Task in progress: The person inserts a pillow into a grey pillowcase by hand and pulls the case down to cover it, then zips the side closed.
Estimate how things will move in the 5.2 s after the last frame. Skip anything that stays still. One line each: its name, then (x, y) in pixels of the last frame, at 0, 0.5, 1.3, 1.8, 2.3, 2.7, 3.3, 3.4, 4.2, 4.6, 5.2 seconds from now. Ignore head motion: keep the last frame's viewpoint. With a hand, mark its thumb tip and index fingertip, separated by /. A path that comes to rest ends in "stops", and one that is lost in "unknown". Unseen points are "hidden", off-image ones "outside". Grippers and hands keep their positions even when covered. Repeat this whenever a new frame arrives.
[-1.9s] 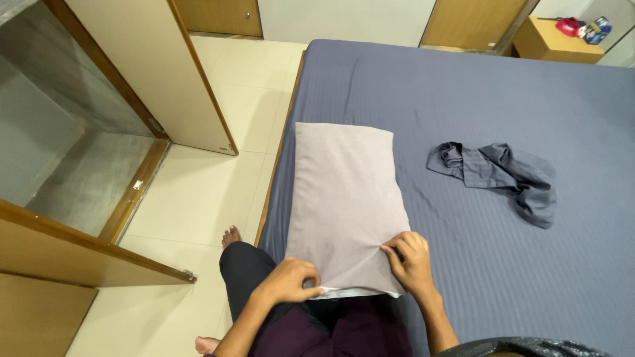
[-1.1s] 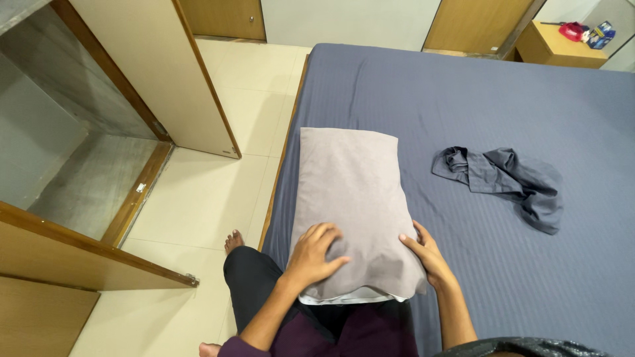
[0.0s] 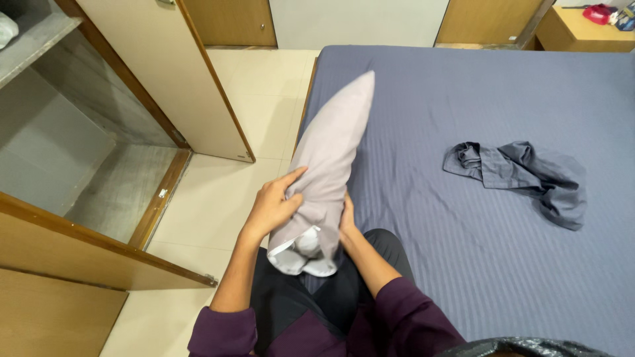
light grey pillow: (324, 174) (357, 137) (361, 160) (364, 161) (368, 177) stops
left hand: (297, 199)/(302, 168) (309, 196)/(310, 182) (323, 220)/(326, 214) (332, 221)/(323, 220) (323, 230)/(322, 225) (321, 238)/(321, 236) (333, 248)/(331, 244) (334, 247)/(333, 244) (332, 240)/(325, 240) (329, 242)/(315, 242) (333, 244)/(334, 258)
right hand: (340, 189)/(319, 192) (382, 144)/(387, 129) (404, 233)/(408, 214) (427, 215)/(430, 216) (457, 204)/(458, 199) (458, 234)/(456, 225) (336, 266)/(339, 256) (335, 258)/(341, 253) (336, 256)/(340, 257) (344, 259)/(346, 260) (342, 258)/(346, 262)

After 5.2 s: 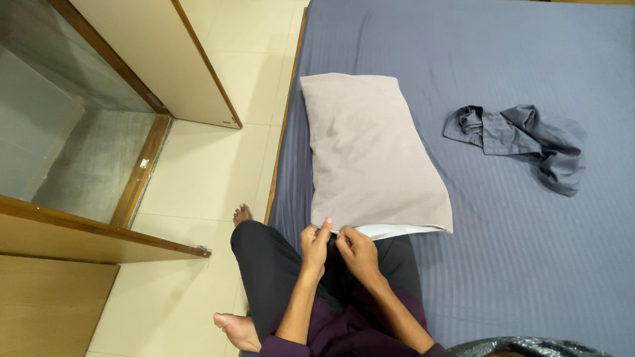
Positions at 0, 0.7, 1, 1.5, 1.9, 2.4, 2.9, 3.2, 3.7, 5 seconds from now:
light grey pillow: (369, 153) (364, 156) (360, 153) (358, 153) (354, 152) (358, 161) (359, 160) (359, 159) (372, 132) (385, 168)
left hand: (330, 221)/(330, 235) (339, 221)/(336, 239) (339, 221)/(338, 239) (366, 222)/(359, 238) (366, 234)/(362, 248) (315, 240)/(320, 234) (344, 186)/(331, 165) (339, 197)/(313, 171) (340, 144)/(316, 115) (397, 177)/(393, 150)
right hand: (339, 236)/(343, 240) (354, 237)/(358, 241) (377, 234)/(379, 237) (373, 236)/(376, 242) (422, 237)/(427, 239) (397, 237)/(399, 233) (374, 190)/(387, 167) (365, 199)/(378, 172) (410, 146)/(421, 133) (462, 161)/(478, 148)

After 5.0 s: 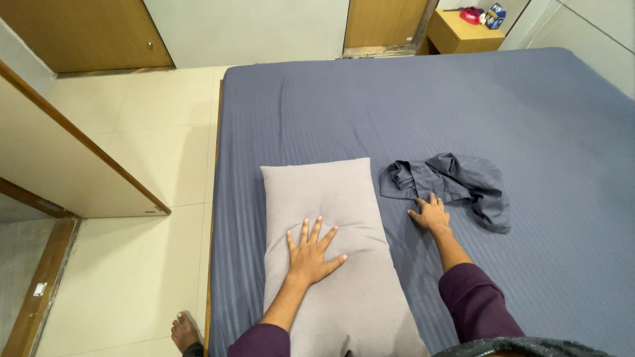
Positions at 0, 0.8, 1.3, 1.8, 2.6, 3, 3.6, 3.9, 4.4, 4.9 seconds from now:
dark grey pillowcase: (451, 184) (428, 207) (383, 144) (226, 158) (288, 267) (297, 270) (300, 259) (299, 255) (286, 218) outside
left hand: (345, 259)/(335, 227) (387, 225)/(357, 178) (254, 107)/(255, 90) (202, 63)/(190, 63) (246, 199)/(253, 200) (290, 207)/(289, 192) (243, 231)/(238, 223) (294, 247)/(266, 250) (209, 208)/(219, 213) outside
right hand: (407, 213)/(418, 196) (492, 156)/(500, 135) (591, 83)/(616, 41) (352, 180)/(367, 117) (331, 237)/(336, 218) (306, 211)/(290, 190) (313, 179)/(313, 177) (308, 181)/(317, 181) (354, 155)/(352, 149) (422, 7)/outside

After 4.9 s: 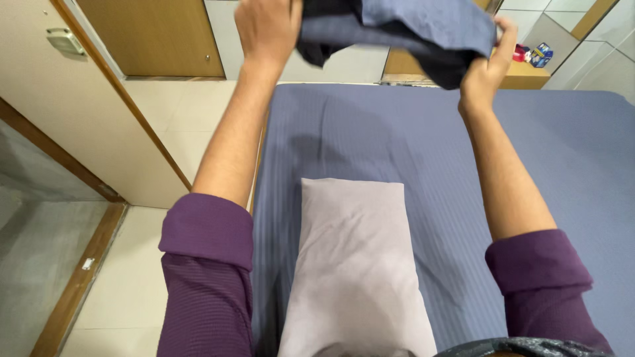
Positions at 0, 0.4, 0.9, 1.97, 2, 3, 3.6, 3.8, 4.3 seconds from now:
light grey pillow: (354, 270) (354, 270) (352, 275) (347, 312) (347, 312) (366, 319) (365, 311) stops
dark grey pillowcase: (397, 30) (360, 133) (371, 157) (374, 173) (374, 173) (373, 186) (377, 182) stops
left hand: outside/(283, 2) (301, 170)/(284, 155) (318, 227)/(302, 228) (300, 228)/(290, 222) (299, 226)/(290, 219) (286, 267)/(282, 272) (317, 207)/(314, 207) (319, 234)/(318, 222) (312, 214)/(311, 213)
right hand: (480, 54)/(491, 21) (395, 184)/(414, 181) (394, 237)/(397, 238) (331, 233)/(341, 235) (329, 236)/(340, 235) (346, 251)/(374, 248) (344, 257)/(351, 241) (339, 253)/(347, 243) (336, 240)/(353, 232)

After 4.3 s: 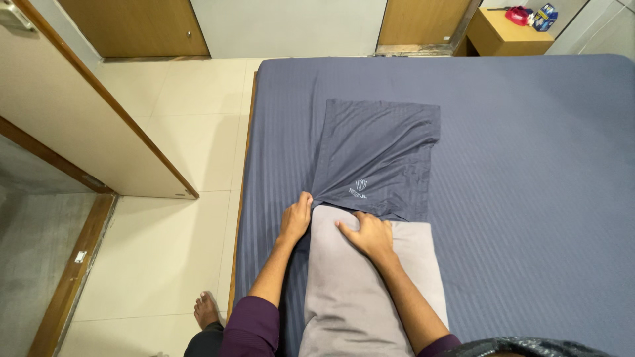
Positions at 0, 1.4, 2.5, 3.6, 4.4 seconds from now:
light grey pillow: (369, 296) (357, 294) (374, 306) (368, 326) (368, 326)
dark grey pillowcase: (376, 162) (370, 168) (377, 175) (381, 187) (371, 200)
left hand: (310, 199)/(309, 198) (293, 230)/(290, 213) (390, 236)/(379, 203) (353, 237)/(357, 235) (297, 266)/(297, 265)
right hand: (337, 226)/(354, 216) (351, 211)/(356, 203) (426, 220)/(421, 216) (408, 253)/(417, 233) (396, 258)/(397, 256)

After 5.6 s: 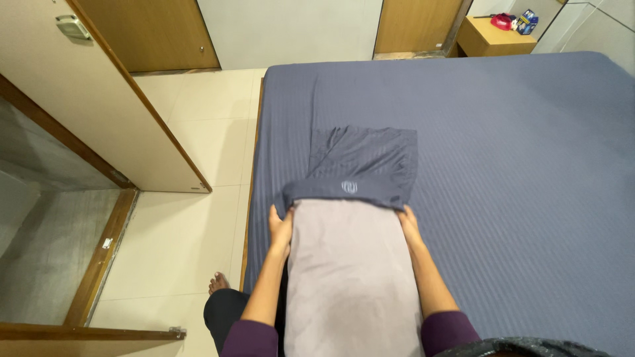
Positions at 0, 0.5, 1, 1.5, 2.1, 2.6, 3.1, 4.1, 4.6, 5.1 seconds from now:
dark grey pillowcase: (357, 171) (341, 167) (341, 169) (341, 172) (338, 175) (338, 177) (336, 178) (334, 183) stops
left hand: (293, 208)/(276, 203) (274, 235)/(271, 240) (288, 213)/(288, 213) (292, 211)/(290, 205) (274, 238)/(274, 225) (280, 253)/(276, 243) (272, 229)/(275, 216) (289, 230)/(290, 225) (293, 243)/(285, 238) (296, 232)/(292, 221)
right hand: (395, 206)/(394, 198) (388, 217)/(392, 213) (348, 203)/(349, 199) (313, 211)/(312, 210) (316, 216)/(308, 208) (317, 220)/(309, 210) (325, 226)/(324, 214) (381, 222)/(377, 213) (387, 229)/(386, 224) (378, 229)/(380, 216)

